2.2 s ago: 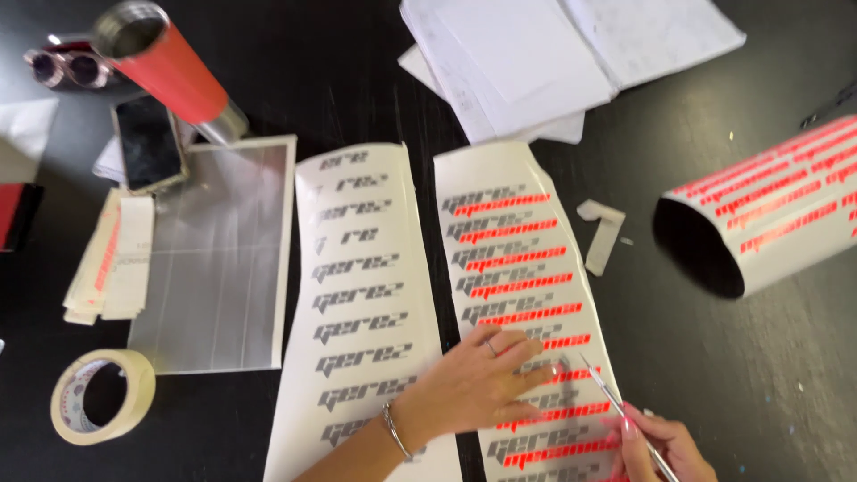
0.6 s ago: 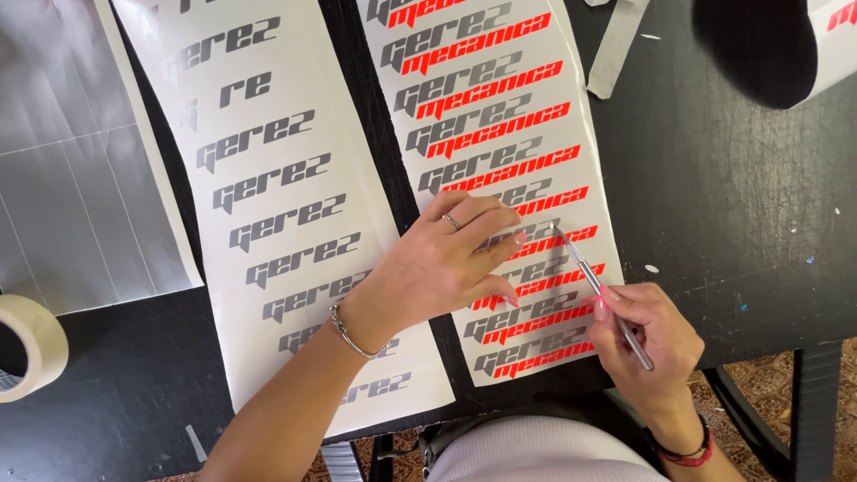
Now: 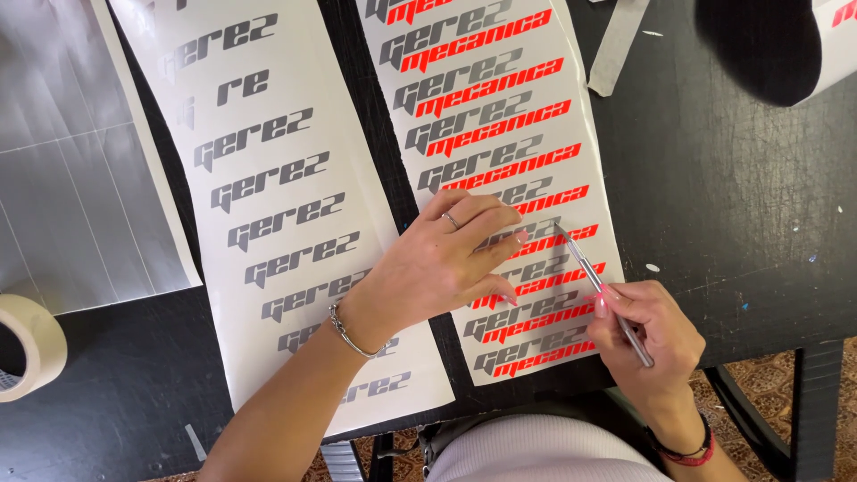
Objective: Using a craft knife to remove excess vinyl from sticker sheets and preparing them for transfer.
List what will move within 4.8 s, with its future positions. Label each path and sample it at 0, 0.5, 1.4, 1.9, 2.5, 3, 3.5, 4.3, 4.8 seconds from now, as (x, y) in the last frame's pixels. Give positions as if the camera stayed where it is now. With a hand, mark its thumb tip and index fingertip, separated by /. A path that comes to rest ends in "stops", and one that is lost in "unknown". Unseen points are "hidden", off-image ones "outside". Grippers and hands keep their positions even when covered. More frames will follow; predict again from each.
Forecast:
silver craft knife: (604, 295) (604, 295) (635, 260) (671, 255) (725, 244) (720, 243) (706, 241) (703, 242) (655, 256)
left hand: (524, 298)/(511, 243) (524, 301)/(512, 245) (561, 298)/(553, 218) (440, 194)/(464, 144) (405, 178)/(444, 177) (477, 189)/(482, 152) (485, 191)/(484, 156) (485, 193)/(484, 164) (443, 232)/(439, 209)
right hand: (604, 298)/(605, 300) (604, 299)/(607, 298) (626, 271)/(632, 238) (674, 269)/(671, 239) (742, 277)/(735, 260) (736, 273)/(731, 260) (714, 273)/(714, 258) (710, 267)/(712, 253) (655, 265)/(652, 256)

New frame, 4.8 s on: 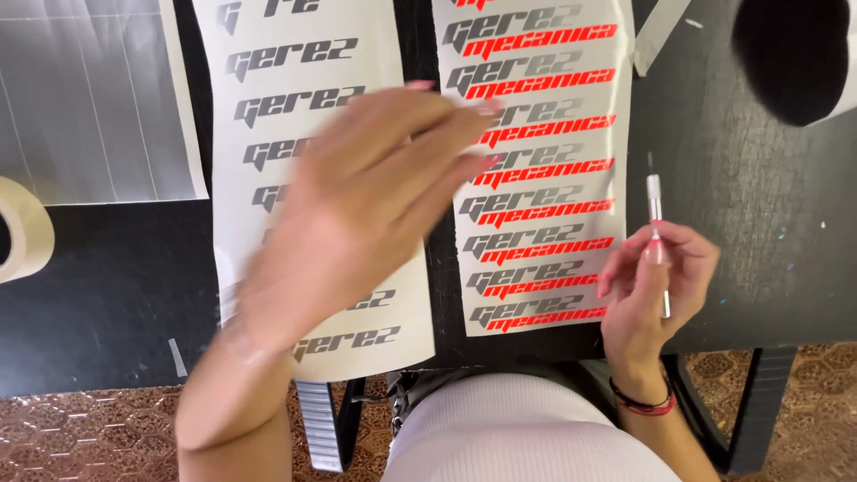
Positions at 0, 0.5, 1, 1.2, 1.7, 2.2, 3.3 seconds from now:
silver craft knife: (657, 236) (652, 244) (697, 275) (699, 280) (691, 271) (683, 274) (678, 273)
gray 'gerez' lettering sheet: (303, 114) (303, 114) (303, 114) (303, 114) (318, 150) (322, 153) (216, 227)
left hand: (484, 160)/(488, 133) (334, 230)/(239, 133) (355, 281)/(210, 241) (388, 282)/(232, 229) (287, 270)/(160, 267) (300, 327)/(181, 332) outside/(6, 437)
right hand: (656, 244)/(655, 236) (645, 253)/(649, 242) (690, 287)/(700, 273) (690, 291)/(700, 277) (668, 300)/(694, 268) (670, 287)/(679, 274) (669, 289)/(678, 273)

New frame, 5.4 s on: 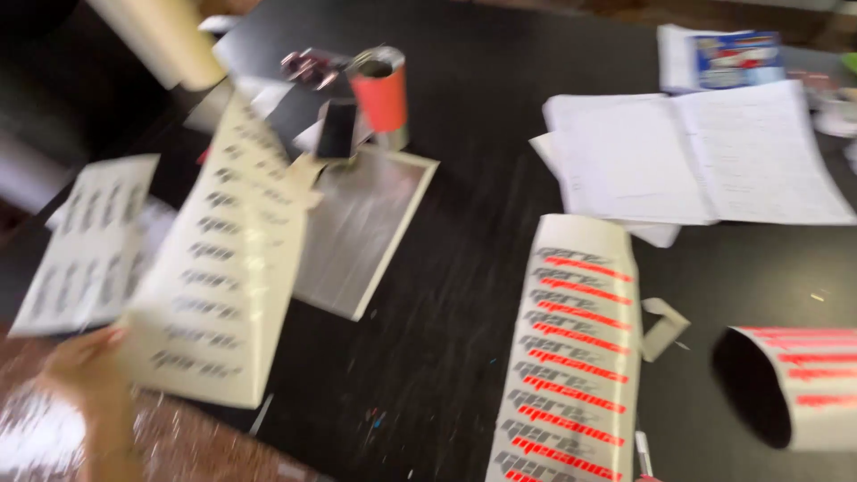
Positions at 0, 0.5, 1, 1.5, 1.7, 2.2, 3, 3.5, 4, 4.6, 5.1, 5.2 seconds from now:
silver craft knife: hidden hidden (660, 481) (671, 443) (683, 436) outside outside (713, 317) (727, 317) (769, 322) hidden hidden
gray and red 'gerez mecanica' sticker sheet: (573, 368) (573, 368) (573, 368) (573, 368) (573, 368) (573, 363) (545, 360) (544, 363) (544, 358) stops
gray 'gerez' lettering sheet: (225, 254) (246, 241) stops
curled red 'mecanica' lettering sheet: (803, 386) (803, 386) (803, 386) (803, 386) (803, 386) (803, 386) (803, 386) (854, 385) (846, 384) (826, 380) (806, 384) (806, 384)
left hand: (123, 333)/(108, 327) (84, 340)/(67, 319) (291, 315)/(275, 305) outside/(536, 402) outside/(532, 406) (515, 452)/(519, 382) outside/(496, 407) (479, 395)/(479, 324) (522, 328)/(517, 266) (510, 322)/(510, 272) (516, 327)/(507, 274) (518, 329)/(509, 276)

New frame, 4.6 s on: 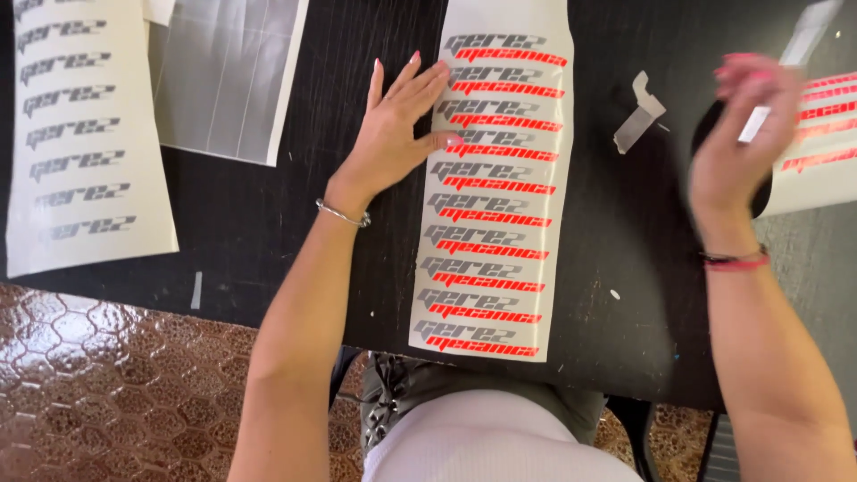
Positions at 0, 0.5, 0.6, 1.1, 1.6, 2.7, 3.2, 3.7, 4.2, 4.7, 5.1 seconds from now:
silver craft knife: (779, 74) hidden hidden hidden (545, 242) (521, 245) (523, 245) (523, 245) (519, 246) (517, 243) (523, 247)
gray and red 'gerez mecanica' sticker sheet: (495, 174) (493, 173) (493, 173) (503, 182) (488, 175) (476, 139) stops
curled red 'mecanica' lettering sheet: (810, 141) (768, 229) stops
left hand: (457, 138)/(449, 70) (464, 144)/(447, 76) (466, 145)/(450, 77) (468, 148)/(461, 105) stops

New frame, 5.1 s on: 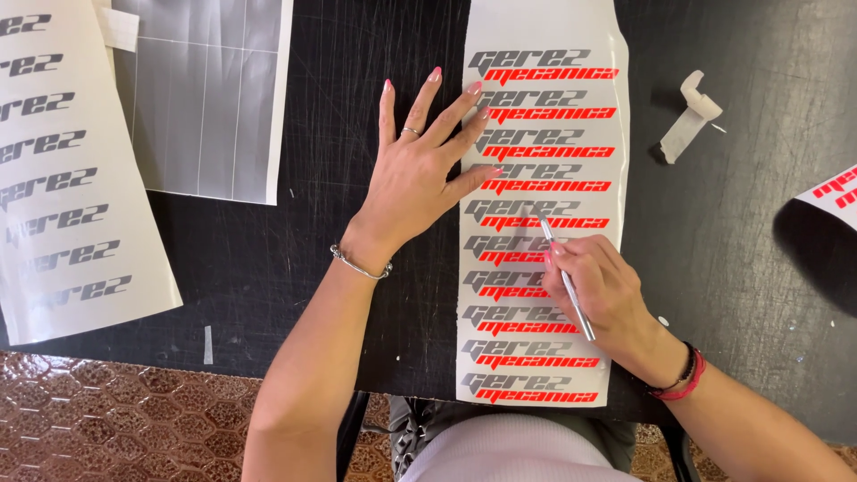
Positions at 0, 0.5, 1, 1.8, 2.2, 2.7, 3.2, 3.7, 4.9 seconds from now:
silver craft knife: (565, 274) (563, 273) (570, 260) (665, 261) (742, 261) (707, 279) (692, 276) outside outside
gray and red 'gerez mecanica' sticker sheet: (544, 205) (544, 205) (544, 205) (544, 205) (544, 205) (412, 101) outside outside outside
left hand: (500, 170)/(487, 111) (499, 171)/(487, 111) (500, 172)/(486, 111) (494, 166)/(483, 112) (429, 131)/(414, 90) (487, 217)/(428, 132) outside outside outside
right hand: (549, 258)/(558, 258) (552, 256)/(552, 262) (548, 251)/(538, 231) (645, 240)/(620, 220) (732, 232)/(709, 216) (689, 252)/(661, 240) (672, 253)/(642, 237) outside outside

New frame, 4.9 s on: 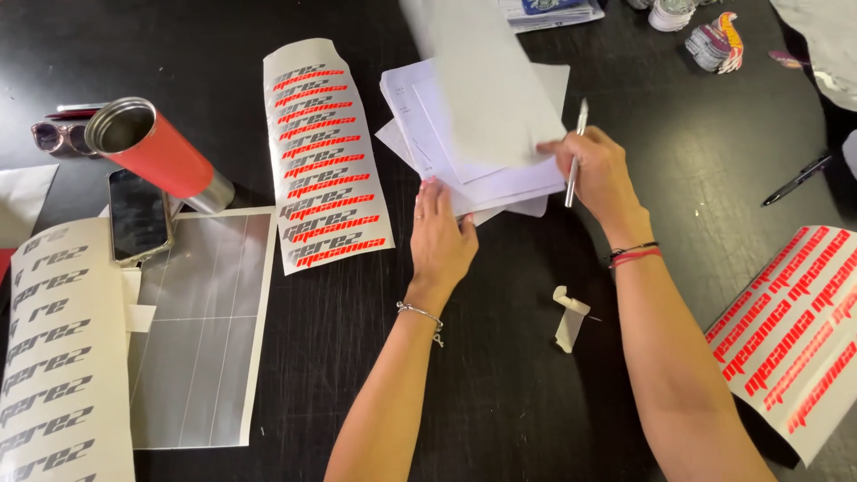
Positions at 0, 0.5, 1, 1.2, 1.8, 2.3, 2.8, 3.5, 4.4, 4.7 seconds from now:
silver craft knife: (576, 154) (583, 148) (585, 35) (559, 37) (567, 44) (622, 6) (658, 78) (592, 106) (648, 375) (636, 413)
paper stack with blue sticker card: (552, 11) (552, 11) (552, 11) outside outside (571, 1) (559, 66) (499, 98) (481, 150) (481, 150)
left hand: (469, 219)/(447, 188) (478, 202)/(445, 162) (483, 211)/(462, 186) (485, 209)/(462, 183) (499, 218)/(475, 189) (498, 221)/(475, 190) (495, 226)/(472, 196) (489, 207)/(472, 178) (508, 313)/(481, 277) (530, 406)/(502, 357)
right hand: (547, 160)/(559, 174) (546, 170)/(569, 163) (574, 40)/(575, 16) (547, 36)/(543, 23) (587, 42)/(592, 25) outside (602, 65)/(650, 74) (545, 103)/(576, 102) (610, 361)/(617, 345) (590, 408)/(596, 390)

